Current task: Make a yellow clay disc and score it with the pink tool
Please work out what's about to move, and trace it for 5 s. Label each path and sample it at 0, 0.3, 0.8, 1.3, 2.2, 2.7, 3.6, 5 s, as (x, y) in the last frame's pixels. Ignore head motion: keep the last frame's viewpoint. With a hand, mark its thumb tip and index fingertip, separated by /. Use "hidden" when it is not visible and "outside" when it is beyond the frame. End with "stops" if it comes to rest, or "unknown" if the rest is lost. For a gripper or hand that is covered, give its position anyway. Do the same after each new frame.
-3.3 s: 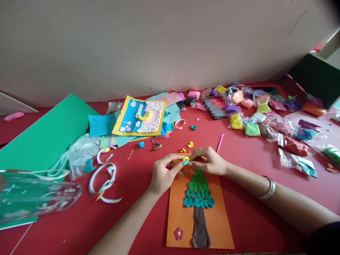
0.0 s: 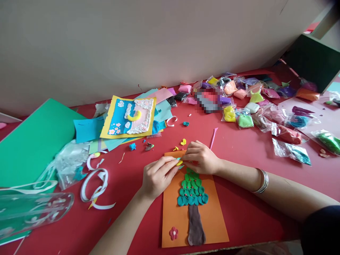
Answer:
yellow clay piece: (180, 163) (180, 163) (181, 163) (181, 165) (181, 165) (180, 165) (178, 167) (178, 171)
left hand: (178, 164)/(180, 160) (177, 164)/(179, 162) (179, 165)/(180, 163) (178, 166)/(182, 165) (178, 166)/(183, 165) (177, 164)/(180, 163) (178, 166)/(179, 165) (176, 164)/(177, 172)
right hand: (182, 162)/(180, 162) (182, 163)/(180, 162) (181, 164)/(181, 161) (181, 165)/(180, 162) (181, 165)/(184, 166) (181, 166)/(181, 163) (180, 173)/(177, 164) (180, 173)/(175, 164)

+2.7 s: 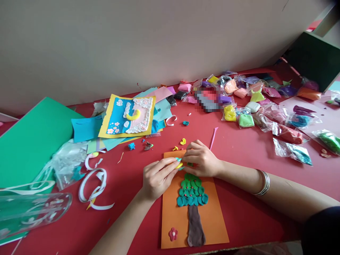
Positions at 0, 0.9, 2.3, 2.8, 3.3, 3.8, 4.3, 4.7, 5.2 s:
left hand: (177, 164)/(179, 163) (178, 166)/(179, 166) (175, 164)/(177, 172) (179, 161)/(182, 164) (176, 159)/(179, 159) (177, 163)/(180, 165) stops
right hand: (180, 166)/(181, 163) (180, 173)/(176, 164) (179, 173)/(174, 165) (182, 166)/(176, 157) (182, 158)/(180, 158) (181, 170)/(182, 170) (181, 170)/(183, 170) (181, 167)/(181, 166) (182, 163)/(182, 167)

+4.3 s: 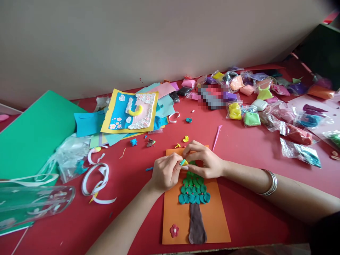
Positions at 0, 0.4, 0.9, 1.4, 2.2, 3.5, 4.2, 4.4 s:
left hand: (180, 161)/(182, 165) (179, 160)/(182, 164) (180, 160)/(182, 163) (180, 159)/(181, 158) (181, 158)/(184, 157) (184, 159)/(188, 158) (183, 157)/(187, 156) (184, 157)/(187, 151)
right hand: (184, 168)/(185, 168) (184, 165)/(184, 164) (185, 160)/(185, 165) (184, 162)/(183, 164) (186, 159)/(185, 160) (186, 159)/(185, 160) (186, 156)/(183, 156) (186, 154)/(182, 156)

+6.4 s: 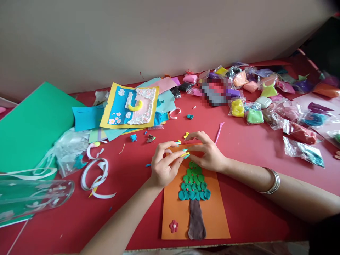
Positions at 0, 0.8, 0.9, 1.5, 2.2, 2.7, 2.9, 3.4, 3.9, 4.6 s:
left hand: (181, 154)/(186, 151) (180, 153)/(183, 151) (183, 155)/(185, 152) (187, 156)/(187, 158) (178, 148)/(180, 154) (181, 149)/(182, 153) (180, 149)/(183, 151) (182, 151)/(184, 153) (181, 150)/(181, 152) (182, 149)/(182, 150)
right hand: (187, 152)/(182, 152) (190, 159)/(184, 148) (186, 166)/(183, 145) (187, 159)/(178, 151) (185, 155)/(185, 155) stops

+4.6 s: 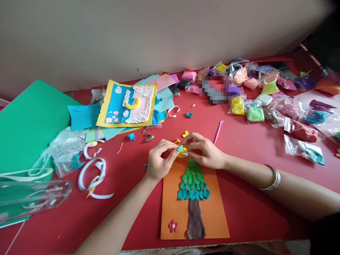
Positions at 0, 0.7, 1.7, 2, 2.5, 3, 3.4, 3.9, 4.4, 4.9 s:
right hand: (183, 155)/(183, 156) (184, 156)/(184, 158) (185, 149)/(184, 153) (183, 153)/(182, 153) (182, 159)/(182, 156) (183, 162)/(184, 159) (185, 157)/(187, 160) (184, 156)/(185, 160) (184, 152)/(183, 155) (184, 153)/(183, 155)

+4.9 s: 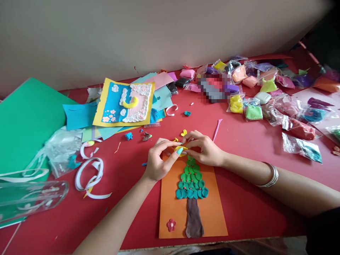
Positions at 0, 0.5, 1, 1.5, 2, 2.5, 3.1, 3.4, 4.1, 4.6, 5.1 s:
left hand: (180, 150)/(180, 147) (179, 149)/(179, 152) (183, 151)/(181, 154) (186, 158)/(184, 160) (184, 156)/(182, 160) (184, 154)/(183, 157) (183, 152)/(183, 157) (183, 153)/(183, 158) (180, 151)/(185, 153) (180, 149)/(181, 148) (177, 146)/(176, 140)
right hand: (182, 152)/(181, 154) (182, 155)/(182, 156) (182, 155)/(186, 152) (183, 154)/(183, 157) (183, 154)/(182, 156) (182, 154)/(184, 156) (182, 151)/(182, 151) (183, 154)/(181, 152) (182, 159)/(176, 144) (186, 145)/(184, 149) (186, 144)/(185, 147)

